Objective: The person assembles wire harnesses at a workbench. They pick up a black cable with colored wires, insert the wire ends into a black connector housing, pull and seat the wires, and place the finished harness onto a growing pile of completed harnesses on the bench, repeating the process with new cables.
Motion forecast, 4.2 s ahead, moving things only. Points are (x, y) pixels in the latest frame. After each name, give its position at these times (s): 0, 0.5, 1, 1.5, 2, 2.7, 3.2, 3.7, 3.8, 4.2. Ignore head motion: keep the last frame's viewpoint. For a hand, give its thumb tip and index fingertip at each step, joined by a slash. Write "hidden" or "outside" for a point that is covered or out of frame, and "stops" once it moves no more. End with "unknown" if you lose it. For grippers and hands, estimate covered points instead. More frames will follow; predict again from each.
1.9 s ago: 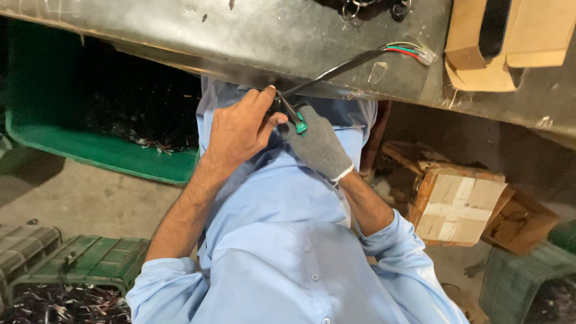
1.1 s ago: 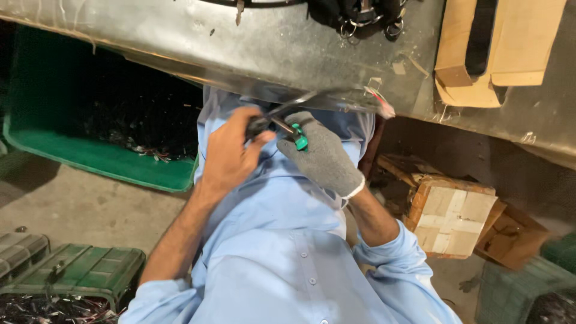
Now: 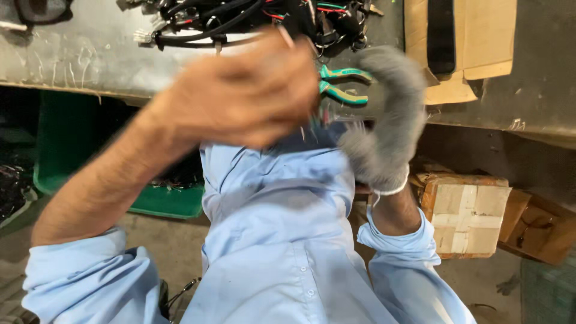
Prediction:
black ignition switch wire harness: (311, 81) (358, 86) (379, 125) (379, 146) (277, 142) (315, 106) (364, 131) (373, 135) (362, 125) (336, 118)
left hand: (279, 88)/(290, 79) (302, 158)/(281, 109) (293, 154)/(298, 137) (283, 148)/(291, 139) (262, 138)/(254, 133) (265, 160)/(254, 118) (285, 155)/(279, 138) (293, 165)/(298, 151) (294, 164)/(298, 151) (298, 162)/(299, 150)
right hand: (343, 108)/(362, 59) (320, 98)/(312, 94) (329, 135)/(312, 130) (343, 146)/(321, 143) (288, 161)/(288, 145) (301, 129)/(299, 134) (305, 150)/(300, 141) (295, 166)/(300, 153) (297, 166)/(304, 154) (302, 159)/(307, 149)

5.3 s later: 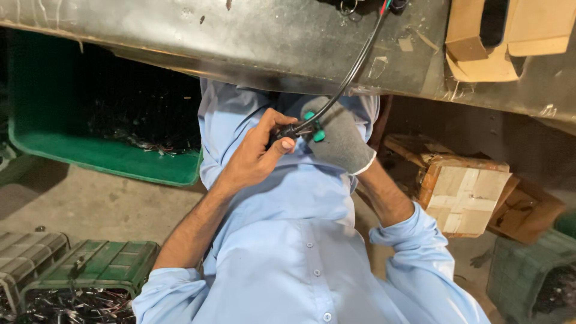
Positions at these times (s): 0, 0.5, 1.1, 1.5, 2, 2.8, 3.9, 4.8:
green-handled needle-nose pliers: (312, 128) (313, 141) (303, 130) (314, 134) (316, 113) (343, 43) stops
black ignition switch wire harness: (345, 86) (334, 75) (339, 76) (341, 79) (199, 121) hidden hidden hidden
black ignition switch wire harness: hidden hidden hidden hidden hidden hidden (334, 89) (308, 87)
left hand: (295, 142)/(291, 124) (295, 131)/(283, 108) (294, 125)/(282, 99) (294, 127)/(292, 117) (228, 116)/(210, 107) unknown
right hand: (308, 132)/(308, 117) (302, 148)/(316, 140) (291, 135)/(302, 127) (298, 135)/(305, 120) (302, 118)/(311, 95) (382, 36)/outside (347, 110)/(335, 93) (316, 113)/(312, 110)

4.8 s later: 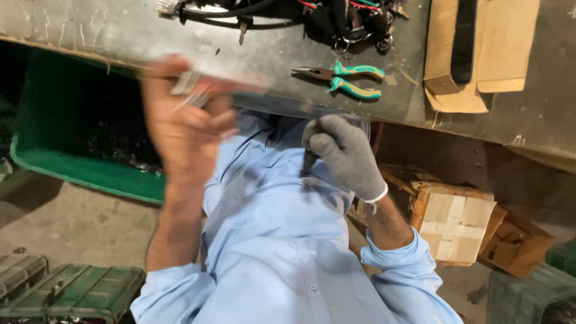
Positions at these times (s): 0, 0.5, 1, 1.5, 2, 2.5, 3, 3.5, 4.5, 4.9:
green-handled needle-nose pliers: (337, 77) (337, 77) (337, 77) (337, 77) (334, 144) (303, 147) (305, 158) (299, 152) (302, 151) (337, 89)
black ignition switch wire harness: (306, 112) (365, 120) (363, 116) (358, 110) (333, 106) (336, 120) (322, 98) (324, 99) (331, 105) (118, 142)
left hand: (222, 115)/(194, 72) (296, 154)/(288, 139) (298, 155)/(302, 142) (301, 151)/(304, 140) (291, 148)/(279, 121) (285, 160)/(280, 145) (287, 152)/(272, 129) (283, 143)/(273, 122) (292, 142)/(279, 122) (204, 127)/(165, 111)
right hand: (313, 136)/(309, 134) (308, 149)/(307, 135) (302, 155)/(309, 144) (306, 146)/(312, 139) (318, 128)/(322, 122) (300, 151)/(297, 135) (294, 165)/(306, 154) (288, 158)/(299, 147) (289, 156)/(296, 145) (317, 103)/(334, 80)

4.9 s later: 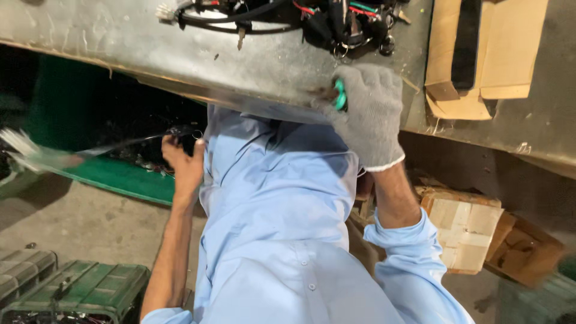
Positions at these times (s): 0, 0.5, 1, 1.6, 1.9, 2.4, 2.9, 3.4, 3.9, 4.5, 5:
green-handled needle-nose pliers: (337, 95) (341, 83) (343, 85) (343, 85) (343, 85) (343, 85) (343, 85) (343, 85) (343, 85) (344, 89) (297, 148)
black ignition switch wire harness: hidden outside (346, 58) (370, 103) (296, 130) (308, 147) (331, 110) (354, 125) (343, 115) (325, 94) (336, 121)
left hand: (206, 130)/(167, 114) (266, 12)/outside (314, 105)/(317, 65) (302, 130)/(301, 135) (276, 143)/(277, 119) (274, 129)/(258, 121) (294, 169)/(289, 136) (292, 164)/(292, 149) (294, 166)/(293, 146) (285, 137)/(277, 109) (287, 160)/(278, 141)
right hand: (317, 108)/(334, 85) (324, 90)/(347, 61) (340, 84)/(328, 69) (345, 135)/(326, 138) (317, 155)/(315, 142) (307, 164)/(309, 139) (313, 140)/(305, 136) (294, 161)/(300, 145) (296, 160)/(304, 146) (323, 125)/(353, 94) (294, 157)/(290, 136)

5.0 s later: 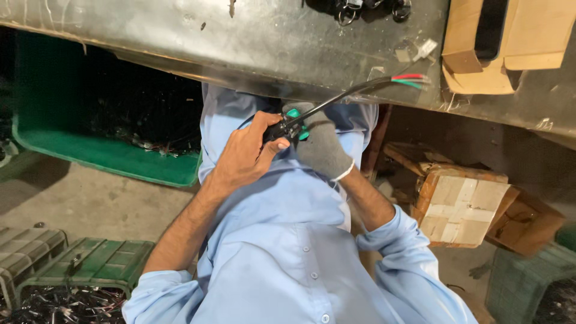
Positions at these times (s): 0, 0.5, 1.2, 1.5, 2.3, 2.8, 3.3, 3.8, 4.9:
green-handled needle-nose pliers: (298, 126) (306, 132) (300, 134) (296, 128) (332, 75) (348, 46) stops
black ignition switch wire harness: (340, 96) (328, 79) (332, 79) (334, 79) (120, 109) hidden hidden hidden hidden
black ignition switch wire harness: hidden hidden hidden hidden hidden outside (384, 43) (425, 45) (295, 126)
left hand: (287, 140)/(277, 119) (287, 131)/(273, 109) (280, 121)/(273, 99) (282, 124)/(271, 104) (210, 106)/(176, 94) outside (361, 99)/(391, 24) (322, 70)/(327, 75) (267, 111)/(249, 106)
right hand: (295, 135)/(290, 113) (295, 140)/(303, 126) (288, 140)/(301, 128) (282, 133)/(294, 123) (316, 86)/(327, 57) (322, 58)/(351, 22) (390, 33)/(405, 20) (446, 32)/(406, 35) (310, 142)/(302, 118)

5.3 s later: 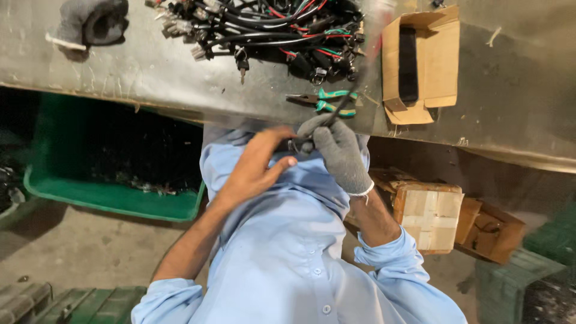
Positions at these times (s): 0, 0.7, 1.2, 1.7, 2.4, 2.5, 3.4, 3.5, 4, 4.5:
green-handled needle-nose pliers: (321, 101) (321, 101) (321, 101) (321, 101) (296, 160) (297, 157) (298, 164) (297, 162) (302, 161) (297, 159)
black ignition switch wire harness: (340, 108) (353, 129) (345, 116) (330, 114) (322, 130) (322, 131) (318, 121) (317, 120) (330, 131) (305, 114)
left hand: (288, 153)/(280, 121) (289, 155)/(288, 148) (297, 158)/(297, 146) (293, 153)/(291, 140) (285, 161)/(279, 149) (284, 161)/(280, 151) (286, 154)/(280, 138) (286, 154)/(280, 137) (284, 153)/(285, 148) (278, 150)/(264, 138)
right hand: (314, 132)/(305, 136) (295, 154)/(295, 141) (298, 153)/(303, 145) (296, 147)/(299, 143) (289, 163)/(291, 150) (292, 159)/(291, 144) (290, 168)/(298, 161) (290, 166)/(297, 155) (290, 164)/(292, 154) (288, 165)/(294, 150)

